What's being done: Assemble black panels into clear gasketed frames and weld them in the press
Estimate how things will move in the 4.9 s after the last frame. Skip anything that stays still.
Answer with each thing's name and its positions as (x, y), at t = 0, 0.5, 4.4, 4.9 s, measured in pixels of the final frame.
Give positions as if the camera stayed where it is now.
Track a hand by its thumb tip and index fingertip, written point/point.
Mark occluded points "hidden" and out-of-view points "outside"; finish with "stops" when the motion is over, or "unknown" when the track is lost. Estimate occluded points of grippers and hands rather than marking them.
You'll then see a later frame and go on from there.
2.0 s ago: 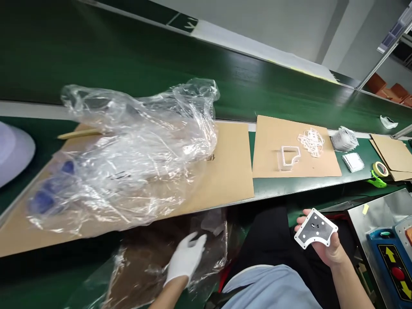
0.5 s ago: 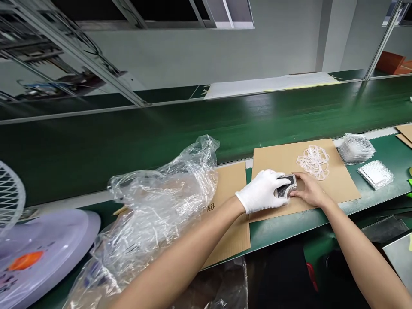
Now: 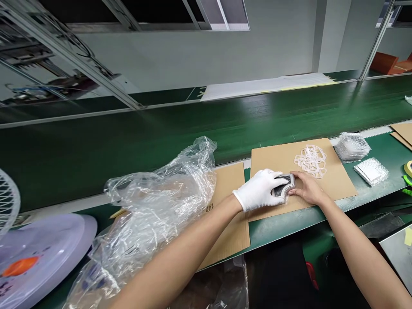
left hand: (285, 197)/(286, 188) (286, 197)/(286, 189) outside unknown
right hand: (288, 193)/(289, 172) (288, 193)/(288, 173) outside outside

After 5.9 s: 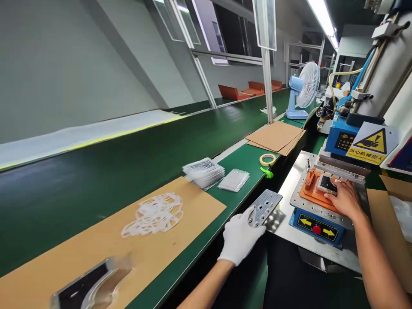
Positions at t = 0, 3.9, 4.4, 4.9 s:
clear plastic frame: (94, 293) (94, 293) (94, 293) (100, 286)
perforated metal plate: (265, 208) (282, 209) stops
black panel in clear frame: (328, 184) hidden (112, 179) (112, 179)

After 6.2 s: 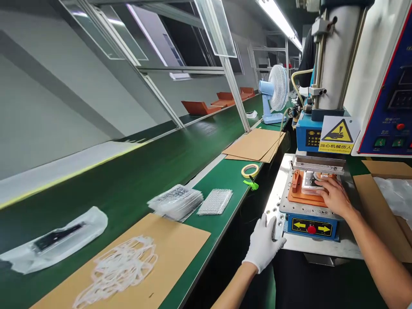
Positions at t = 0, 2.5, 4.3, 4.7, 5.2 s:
perforated metal plate: (276, 225) (323, 184) (311, 179) stops
left hand: (281, 237)/(275, 218) (322, 186)/(317, 185) (289, 179)/(293, 185) (291, 187)/(293, 191) (298, 167)/(295, 168)
right hand: (320, 188)/(315, 181) (327, 198)/(332, 187) (294, 186)/(295, 181) (292, 185)/(295, 181) (289, 185)/(294, 180)

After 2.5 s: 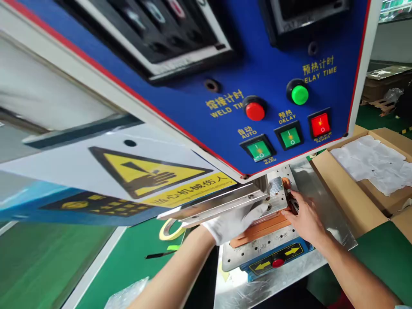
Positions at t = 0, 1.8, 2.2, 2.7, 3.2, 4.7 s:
perforated metal plate: (270, 199) (248, 207) (242, 208) (250, 204) (234, 212) (256, 219)
left hand: (267, 207)/(266, 201) (221, 217)/(234, 220) (227, 228)/(236, 228) (233, 189)/(234, 190) unknown
right hand: (285, 210)/(287, 192) (227, 228)/(230, 216) (225, 228)/(230, 216) (216, 234)/(225, 219) (221, 231)/(227, 218) (326, 244)/(328, 237)

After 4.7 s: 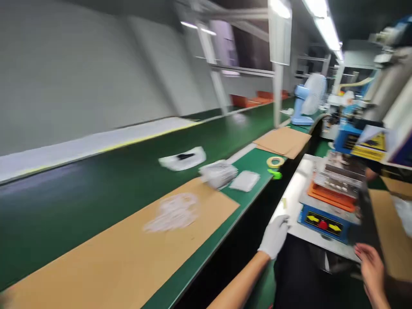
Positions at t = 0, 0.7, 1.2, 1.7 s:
white protective pouch: hidden outside outside (287, 272)
right hand: (360, 247)/(361, 247) outside outside (304, 270)/(293, 276)

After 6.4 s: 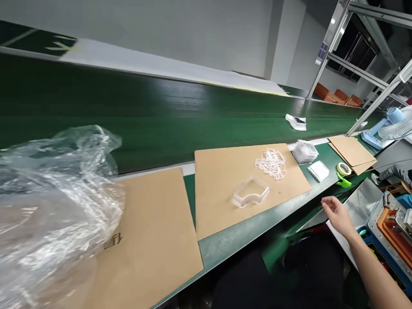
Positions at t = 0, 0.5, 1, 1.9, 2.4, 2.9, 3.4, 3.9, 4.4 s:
clear plastic frame: (250, 193) (250, 193) (250, 193) (259, 187) (252, 196) stops
thin white gasket: hidden hidden (278, 174) (284, 150) (281, 148) (289, 149) (295, 142) (301, 143) (304, 157)
left hand: (213, 285)/(209, 283) (223, 265)/(218, 290) (262, 176)/(264, 179) (266, 191)/(261, 176) (284, 160)/(277, 143) (272, 152)/(273, 158) (274, 146)/(276, 151) (274, 149)/(275, 154) (304, 170)/(300, 154)
right hand: (322, 202)/(322, 202) (277, 182)/(276, 175) (281, 177)/(279, 180) (290, 145)/(292, 147) (292, 137)/(294, 142) (300, 136)/(302, 143) (303, 132)/(303, 139) (311, 130)/(309, 137) (328, 142)/(323, 148)

